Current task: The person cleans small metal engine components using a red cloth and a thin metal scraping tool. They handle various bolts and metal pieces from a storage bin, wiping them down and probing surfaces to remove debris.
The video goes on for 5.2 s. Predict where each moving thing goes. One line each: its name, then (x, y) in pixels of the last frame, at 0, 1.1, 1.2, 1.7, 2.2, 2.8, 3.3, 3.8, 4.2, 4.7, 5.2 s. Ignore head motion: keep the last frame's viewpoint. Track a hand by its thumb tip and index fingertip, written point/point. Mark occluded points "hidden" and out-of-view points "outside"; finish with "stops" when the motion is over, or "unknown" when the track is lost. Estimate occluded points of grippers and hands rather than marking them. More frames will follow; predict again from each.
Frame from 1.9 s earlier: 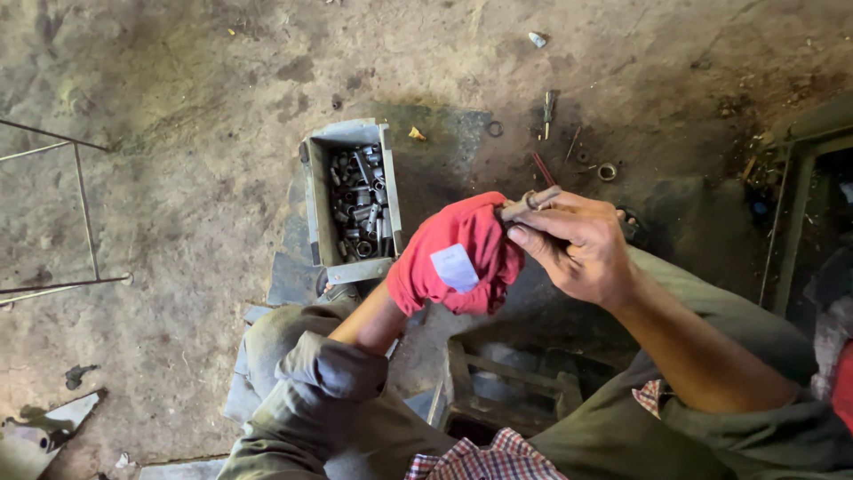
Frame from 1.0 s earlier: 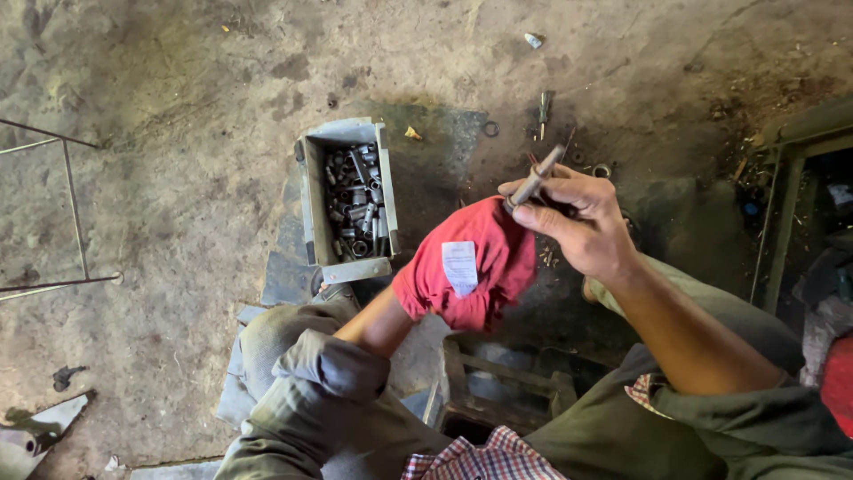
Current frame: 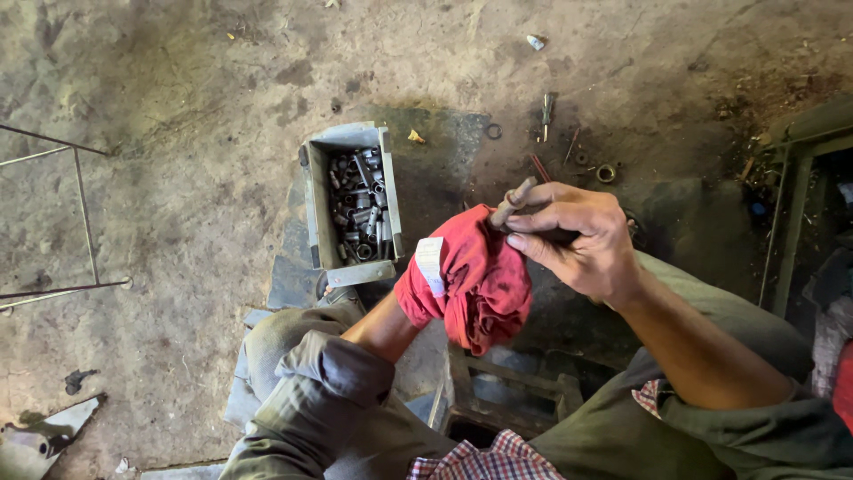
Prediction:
red cloth with white label: (469, 277) (470, 272) (466, 267) (462, 256) (454, 243) (471, 280) (462, 279) (467, 281) (466, 288) (466, 258) (457, 256)
collared metal shaft: (513, 201) (525, 198) (536, 205) (534, 202) (540, 191) (519, 197) (524, 207) (522, 199) (522, 207) (527, 180) (506, 195)
thin flat metal scraper: (549, 235) (558, 234) (557, 236) (551, 236) (555, 228) (559, 236) (555, 242) (556, 237) (549, 248) (553, 234) (553, 178)
left hand: (500, 229)/(522, 196) (505, 241)/(516, 225) (511, 239)/(530, 218) (528, 253)/(544, 212) (504, 212)/(486, 212) (479, 246)/(498, 217) (460, 216)/(500, 225) (505, 256)/(520, 230) (495, 249)/(513, 233) (514, 244)/(516, 232) (499, 268)/(496, 216)
right hand: (511, 238)/(515, 229) (525, 230)/(526, 218) (524, 233)/(524, 221) (518, 231)/(520, 223) (521, 221)/(520, 221) (528, 239)/(526, 228) (519, 241)/(520, 231) (525, 233)/(527, 225) (519, 240)/(523, 231) (526, 219)/(529, 211) (525, 178)/(525, 160)

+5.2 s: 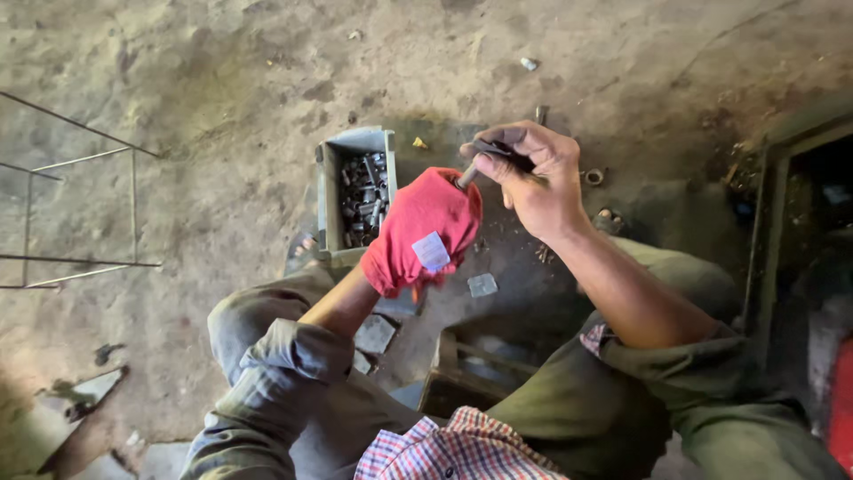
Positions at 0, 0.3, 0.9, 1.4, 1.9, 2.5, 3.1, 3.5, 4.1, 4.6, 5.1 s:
red cloth with white label: (426, 232) (434, 248) (435, 232) (428, 215) (442, 227) (434, 223) (438, 231) (440, 234) (437, 229) (440, 225) (444, 234)
collared metal shaft: (468, 175) (469, 183) (477, 183) (461, 164) (476, 180) (481, 191) (489, 191) (487, 194) (486, 201) (491, 195) (474, 187)
thin flat metal scraper: (507, 157) (514, 163) (506, 179) (509, 180) (507, 195) (507, 209) (513, 205) (516, 206) (516, 215) (509, 213) (529, 182)
left hand: (463, 242)/(464, 198) (467, 214)/(478, 200) (459, 190)/(480, 186) (455, 182)/(470, 186) (469, 192)/(484, 192) (475, 204)/(483, 212) (482, 213)/(498, 198) (479, 198)/(501, 202) (484, 220)/(492, 221) (492, 213)/(494, 188) (463, 188)/(477, 197)
right hand: (481, 157)/(482, 141) (493, 160)/(480, 149) (490, 184)/(477, 162) (488, 180)/(487, 160) (481, 191)/(482, 178) (481, 201)/(483, 189) (484, 199)/(487, 192) (492, 202)/(494, 197) (488, 208)/(493, 201) (491, 201)/(495, 193) (536, 207)/(518, 155)

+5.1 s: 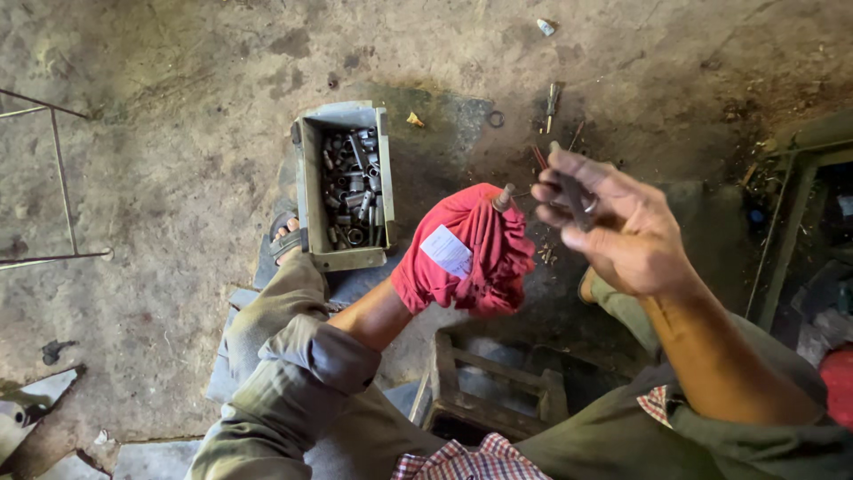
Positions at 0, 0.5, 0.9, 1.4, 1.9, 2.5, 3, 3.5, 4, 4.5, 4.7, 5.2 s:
red cloth with white label: (467, 251) (468, 255) (471, 250) (479, 254) (484, 252) (485, 251) (487, 251) (470, 255) (472, 268) (477, 272) (476, 266) (464, 256)
collared metal shaft: (504, 197) (517, 213) (525, 215) (522, 216) (519, 209) (519, 209) (524, 207) (510, 199) (517, 210) (522, 218) (523, 205) (517, 202)
thin flat metal scraper: (574, 200) (568, 172) (570, 168) (565, 171) (568, 173) (570, 172) (570, 173) (582, 197) (574, 230) (558, 251) (566, 233) (573, 199)
left hand: (489, 197)/(508, 210) (503, 215)/(517, 214) (506, 216)/(521, 213) (510, 201)/(539, 225) (512, 200)/(525, 212) (509, 205)/(519, 204) (513, 217)/(519, 213) (486, 205)/(509, 218) (518, 262)/(525, 230) (509, 223)/(517, 225) (503, 221)/(521, 220) (491, 220)/(512, 207)
right hand: (580, 229)/(564, 167) (546, 199)/(546, 182) (546, 198)/(546, 183) (539, 197)/(539, 193) (543, 195)/(538, 195) (542, 195)/(538, 195) (544, 194)/(541, 195) (566, 202)/(568, 196) (541, 224)/(548, 219) (520, 232)/(531, 226) (536, 219)/(542, 212) (537, 213)/(538, 200)

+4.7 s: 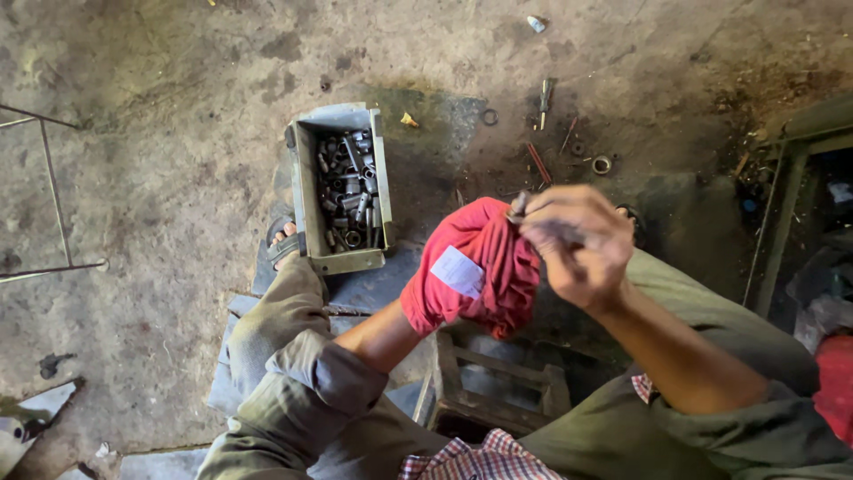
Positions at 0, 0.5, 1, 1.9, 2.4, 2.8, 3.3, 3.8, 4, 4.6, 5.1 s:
red cloth with white label: (473, 268) (461, 258) (419, 225) (409, 231) (428, 231) (435, 219) (443, 240) stops
collared metal shaft: (518, 207) (513, 204) (449, 162) hidden hidden (447, 165) (487, 179) (485, 179) (483, 177) (488, 182) (492, 187)
thin flat metal scraper: (561, 233) (568, 200) (673, 123) (506, 195) (628, 144) (540, 209) (542, 179) (528, 203) (517, 214) stops
left hand: (499, 223)/(517, 222) (487, 222)/(508, 209) (423, 174)/(447, 181) (446, 195)/(453, 210) (464, 227)/(476, 216) (466, 185)/(486, 165) (458, 204)/(485, 214) (487, 232)/(487, 227) (464, 212)/(483, 213) (496, 239)/(494, 215) (494, 224)/(492, 221)
right hand: (532, 220)/(538, 213) (532, 214)/(534, 202) (658, 133)/(643, 118) (501, 191)/(506, 184) (610, 121)/(592, 136) (537, 174)/(524, 188) (530, 180)/(537, 169) (514, 200)/(524, 194) (508, 204)/(518, 203) (509, 204)/(515, 199) (507, 200)/(512, 197)

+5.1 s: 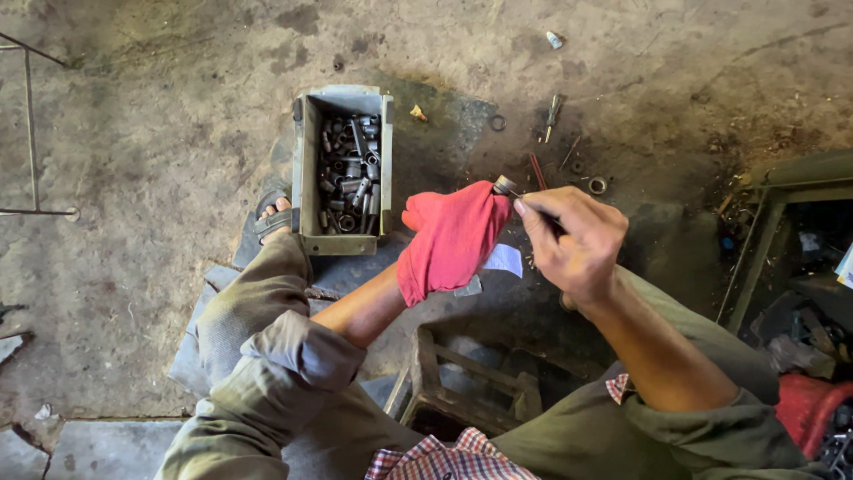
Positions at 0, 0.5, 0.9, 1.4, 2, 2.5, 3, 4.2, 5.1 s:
collared metal shaft: (503, 187) (504, 187) (506, 189) (504, 198) (509, 191) (505, 198) (506, 198) (510, 221) (506, 230)
thin flat metal scraper: (533, 209) (529, 206) (540, 214) (541, 216) (545, 216) (542, 213) (515, 206) (549, 224) (542, 234)
left hand: (500, 223)/(498, 220) (499, 226)/(492, 221) (498, 227)/(487, 221) (494, 228)/(486, 223) (502, 229)/(487, 218) (496, 228)/(475, 223) (496, 218)/(477, 221) (501, 237)/(473, 238) (502, 241)/(475, 243)
right hand: (524, 199)/(531, 197) (526, 202)/(530, 200) (525, 201)/(531, 201) (527, 210)/(533, 208) (529, 207)/(537, 207) (522, 208)/(525, 206) (521, 213)/(525, 212) (527, 233)/(529, 230) (523, 239)/(522, 235)

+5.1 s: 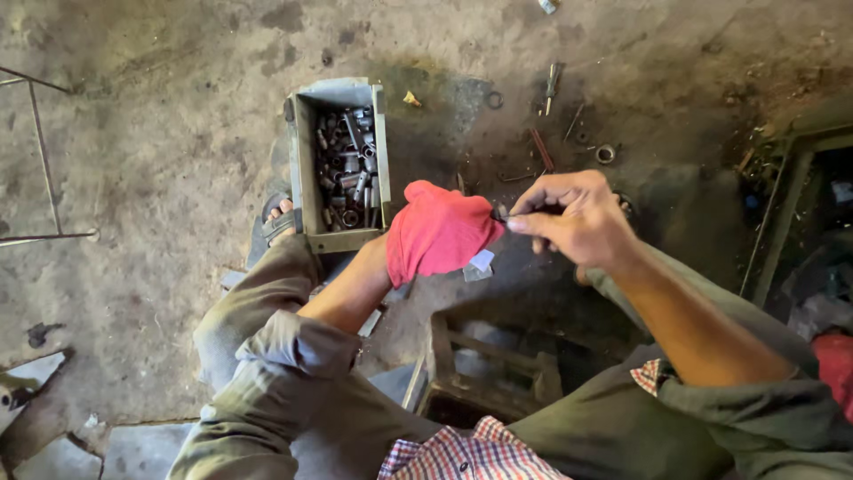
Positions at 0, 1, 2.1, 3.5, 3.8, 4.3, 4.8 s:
red cloth with white label: (440, 231) (445, 222) (449, 222) (448, 221) (451, 226) (446, 224) (437, 213)
collared metal shaft: (500, 212) (502, 206) (503, 212) (491, 167) (497, 172) (501, 190) (499, 196)
thin flat metal scraper: (536, 213) (542, 213) (536, 209) (536, 190) (543, 199) (550, 197) (532, 200)
left hand: (496, 224)/(469, 228) (489, 220)/(466, 219) (486, 233)/(477, 223) (496, 240)/(490, 205) (503, 217)/(503, 191) (504, 205)/(511, 194) (492, 204)/(498, 188)
right hand: (516, 220)/(515, 216) (516, 212)/(521, 215) (513, 218)/(516, 213) (527, 188)/(533, 180) (523, 182)/(534, 179) (536, 198)/(534, 184) (536, 197)/(526, 195)

